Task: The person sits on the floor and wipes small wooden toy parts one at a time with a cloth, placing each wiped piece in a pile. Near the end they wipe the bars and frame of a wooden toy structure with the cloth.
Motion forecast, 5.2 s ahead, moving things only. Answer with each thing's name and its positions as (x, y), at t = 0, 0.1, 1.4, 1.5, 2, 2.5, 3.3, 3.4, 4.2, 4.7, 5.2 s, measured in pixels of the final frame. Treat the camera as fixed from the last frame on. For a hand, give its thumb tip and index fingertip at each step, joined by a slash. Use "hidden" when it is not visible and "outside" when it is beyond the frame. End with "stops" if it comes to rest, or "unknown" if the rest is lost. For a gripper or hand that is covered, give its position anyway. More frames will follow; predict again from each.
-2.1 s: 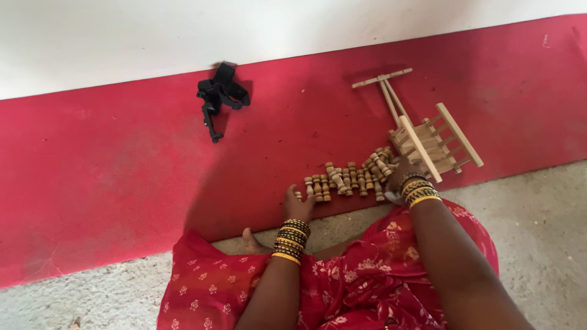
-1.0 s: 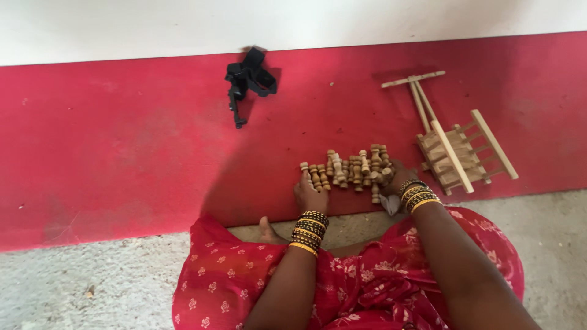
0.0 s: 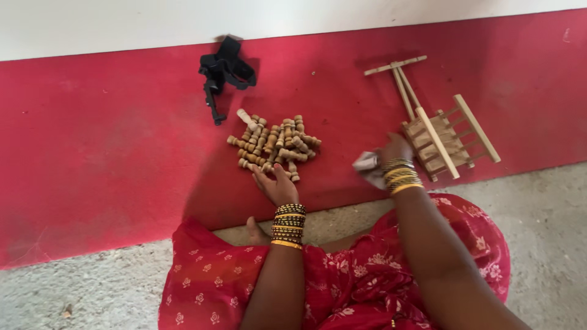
wooden toy cart: (438, 140) (439, 140) (340, 162) (342, 163) (344, 169) (345, 169) (344, 168) (343, 169) (347, 170) (346, 168) (354, 162)
small white cloth: (370, 167) (383, 161) (367, 171) (372, 175) (366, 185) (393, 174) (355, 169) (354, 169) (398, 139) (382, 144) (295, 151)
left hand: (277, 164)/(252, 165) (279, 163)/(255, 163) (269, 145)/(262, 140) (271, 147)/(267, 142) (271, 151)/(269, 149) (269, 153)/(266, 149) (278, 152)/(274, 148) (278, 152)/(274, 148) (279, 153)/(275, 148) (281, 151)/(278, 147) (271, 159)/(283, 137)
right hand: (367, 143)/(383, 123) (378, 139)/(390, 126) (359, 180)/(361, 159) (365, 183)/(365, 163) (376, 206)/(376, 176) (396, 177)/(393, 174) (362, 153)/(364, 151) (348, 168)/(353, 157) (402, 136)/(402, 141) (383, 137)/(380, 132) (303, 160)/(304, 150)

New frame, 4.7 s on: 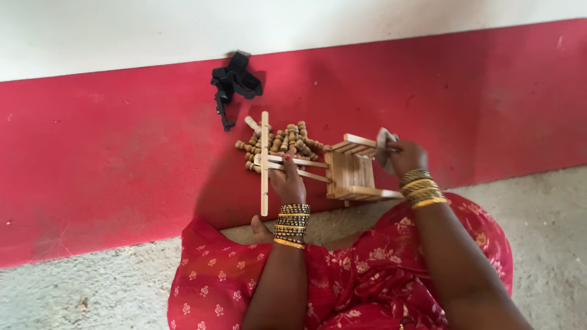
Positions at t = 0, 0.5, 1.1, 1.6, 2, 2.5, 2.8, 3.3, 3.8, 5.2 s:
wooden toy cart: (349, 172) (356, 166) (355, 153) (360, 155) (358, 169) (354, 170) (352, 173) (392, 149) (445, 144) (449, 146)
small white cloth: (384, 149) (300, 156) (322, 168) (279, 136) (269, 190) (363, 193) (377, 186) (410, 138) (434, 126) (361, 188)
left hand: (287, 157)/(284, 153) (278, 162)/(289, 143) (288, 159)/(294, 139) (311, 156)/(306, 144) (311, 156)/(306, 142) (303, 154)/(296, 143) (295, 155)/(285, 147) (308, 155)/(296, 142) (311, 162)/(304, 152) (350, 180)/(356, 184)
right hand: (385, 143)/(382, 139) (308, 164)/(308, 155) (318, 167)/(320, 163) (287, 152)/(282, 147) (278, 187)/(272, 188) (373, 190)/(367, 187) (380, 193)/(376, 188) (404, 153)/(409, 153) (424, 133)/(437, 133) (374, 173)/(374, 165)

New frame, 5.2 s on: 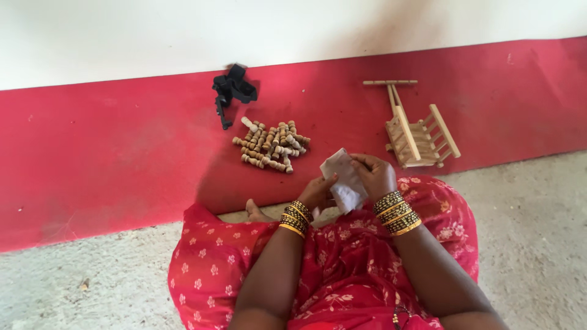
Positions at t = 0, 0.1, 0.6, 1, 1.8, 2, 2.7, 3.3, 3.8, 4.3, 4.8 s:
small white cloth: (344, 180) (344, 182) (345, 184) (338, 201) (341, 201) (352, 198) (358, 162) (348, 171) (357, 172) (331, 176) (332, 183)
single wooden spindle: (287, 164) (287, 164) (287, 164) (287, 164) (287, 164) (287, 164) (287, 164) (274, 161) (299, 163) (331, 185) (333, 177)
left hand: (334, 172)/(341, 178) (334, 175)/(342, 179) (328, 190)/(337, 181) (323, 201)/(333, 188) (322, 198)/(330, 191) (337, 205)/(340, 189) (330, 200)/(343, 189) (289, 174)/(277, 167) (302, 174)/(292, 175) (326, 187)/(329, 196) (323, 186)/(330, 197)
right hand: (355, 164)/(355, 158) (354, 163)/(355, 157) (375, 156)/(377, 156) (345, 190)/(346, 181) (354, 185)/(339, 184) (365, 198)/(356, 189) (357, 166)/(348, 161) (354, 164)/(350, 162) (359, 165)/(363, 156) (337, 175)/(332, 175) (340, 182)/(333, 181)

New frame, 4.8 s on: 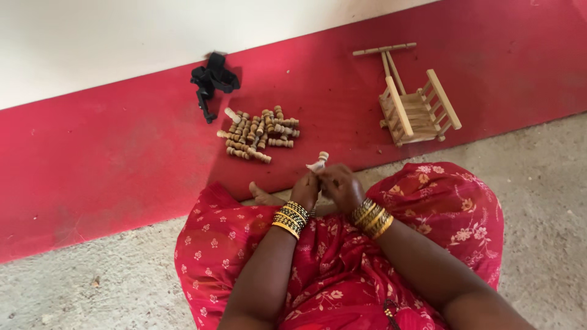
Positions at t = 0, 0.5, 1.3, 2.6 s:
small white cloth: (316, 169) (321, 166) (330, 167) (351, 131)
single wooden spindle: (322, 161) (323, 160) (304, 158) hidden
left hand: (315, 171)/(324, 181) (316, 172)/(323, 183) (303, 171)/(303, 174) (298, 133)/(264, 118)
right hand: (324, 168)/(319, 167) (328, 162)/(324, 169) (334, 156)/(332, 156) (360, 125)/(362, 113)

